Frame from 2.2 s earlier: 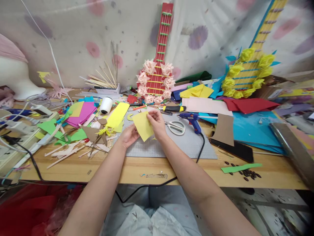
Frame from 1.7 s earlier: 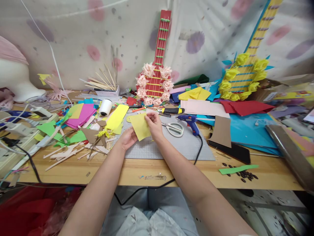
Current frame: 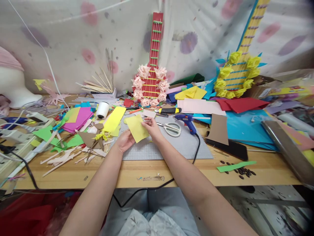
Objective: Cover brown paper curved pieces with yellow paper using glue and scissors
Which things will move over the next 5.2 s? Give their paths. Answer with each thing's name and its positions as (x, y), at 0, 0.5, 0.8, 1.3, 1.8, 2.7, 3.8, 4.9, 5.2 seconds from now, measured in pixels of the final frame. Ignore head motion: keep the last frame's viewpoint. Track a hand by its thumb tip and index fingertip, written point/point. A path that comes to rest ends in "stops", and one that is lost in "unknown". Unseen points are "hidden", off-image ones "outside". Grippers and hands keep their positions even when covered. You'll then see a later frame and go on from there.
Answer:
yellow paper sheet with brown curved piece attached: (137, 128) (137, 129) (139, 130) (140, 129) (140, 129) (133, 123) (133, 125) (141, 132) (141, 129)
left hand: (136, 128)/(141, 125) (137, 129)/(141, 125) (138, 129)/(142, 126) (137, 129)/(141, 126) (137, 129)/(142, 127) (132, 125)/(135, 121) (133, 126)/(137, 121) (139, 132)/(143, 128) (131, 123)/(140, 125)
right hand: (141, 123)/(145, 120) (141, 121)/(145, 118) (142, 119)/(146, 116) (143, 120)/(147, 117) (143, 120)/(147, 117) (142, 126)/(145, 123) (140, 130)/(142, 125) (144, 119)/(148, 116) (145, 117)/(150, 115)

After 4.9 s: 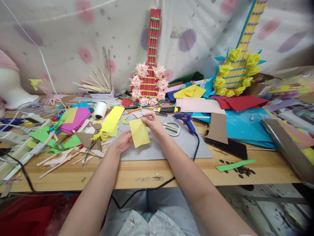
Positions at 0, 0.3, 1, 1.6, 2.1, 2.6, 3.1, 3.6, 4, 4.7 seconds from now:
yellow paper sheet with brown curved piece attached: (139, 132) (139, 129) (139, 128) (142, 131) (143, 131) (144, 133) (139, 135) (137, 131) (140, 124) (142, 125)
left hand: (138, 132)/(141, 128) (129, 123)/(139, 125) (139, 128)/(136, 128) (141, 130)/(139, 129) (148, 125)/(143, 123) (149, 124)/(143, 122) (144, 129)/(138, 126) (139, 130)/(135, 129) (140, 127)/(137, 128) (141, 130)/(137, 132)
right hand: (142, 118)/(146, 116) (143, 117)/(149, 115) (138, 123)/(145, 117) (145, 117)/(150, 115) (144, 118)/(149, 115) (146, 117)/(150, 114) (139, 120)/(144, 116) (136, 120)/(141, 118) (138, 121)/(144, 116) (146, 113)/(151, 113)

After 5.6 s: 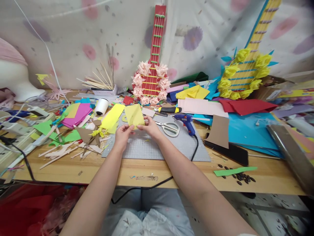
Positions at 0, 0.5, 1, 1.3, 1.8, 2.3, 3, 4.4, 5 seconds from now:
yellow paper sheet with brown curved piece attached: (134, 116) (132, 116) (132, 116) (132, 116) (134, 117) (135, 118) (136, 128) (136, 123) (139, 126)
white-handled scissors: (167, 128) (167, 128) (167, 128) (167, 128) (167, 128) (167, 128) (167, 128) (165, 127) (163, 122)
left hand: (135, 126)/(133, 126) (136, 127)/(134, 125) (138, 126)/(136, 128) (139, 127)/(136, 128) (137, 126)/(136, 127) (133, 125)/(132, 127) (136, 128)/(135, 126) (135, 125)/(135, 121) (137, 126)/(137, 119)
right hand: (137, 127)/(142, 121) (137, 126)/(141, 121) (137, 127)/(142, 120) (137, 125)/(141, 121) (139, 124)/(142, 120) (141, 122)/(145, 119) (140, 123)/(143, 120) (167, 129)/(168, 125) (158, 124)/(162, 122)

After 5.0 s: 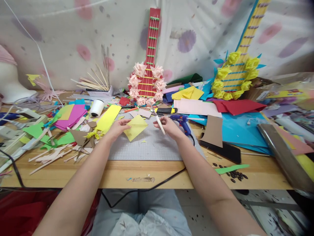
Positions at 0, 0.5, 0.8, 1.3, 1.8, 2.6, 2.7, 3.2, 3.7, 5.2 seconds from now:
white-handled scissors: (159, 123) (156, 122) (160, 126) (162, 129) (159, 130) (159, 129) (159, 129) (159, 128) (157, 128) (154, 128)
left hand: (133, 127)/(133, 120) (136, 126)/(134, 121) (128, 125)/(125, 121) (129, 126)/(128, 122) (129, 125)/(128, 123) (129, 125)/(126, 124) (128, 125)/(126, 124) (130, 125)/(127, 125) (131, 125)/(128, 124) (133, 126)/(130, 125)
right hand: (155, 126)/(159, 123) (149, 122)/(155, 122) (155, 128)/(160, 125) (160, 135)/(167, 133) (157, 135)/(164, 134) (156, 134)/(163, 131) (156, 134)/(163, 131) (156, 134)/(164, 130) (154, 134)/(161, 130) (151, 134)/(159, 129)

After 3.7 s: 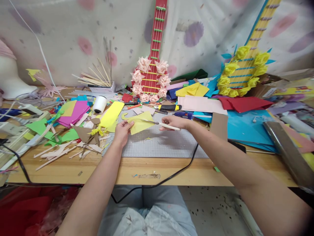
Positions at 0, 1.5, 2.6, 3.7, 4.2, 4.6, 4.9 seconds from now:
yellow paper sheet with brown curved piece attached: (141, 123) (143, 124) (143, 123) (145, 127) (146, 126) stops
left hand: (135, 122)/(132, 121) (138, 123)/(134, 122) (137, 123)/(134, 122) (142, 123)/(139, 122) (144, 122)/(141, 121) stops

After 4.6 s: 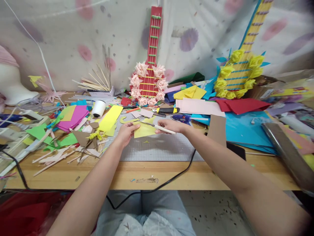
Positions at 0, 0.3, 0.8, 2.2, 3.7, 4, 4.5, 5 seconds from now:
yellow paper sheet with brown curved piece attached: (144, 130) (145, 131) (146, 132) (141, 135) (138, 134) stops
left hand: (142, 125)/(140, 125) (143, 126)/(139, 126) (145, 126)/(142, 126) (146, 126)/(143, 126) (144, 126)/(136, 115) (143, 126)/(136, 115) stops

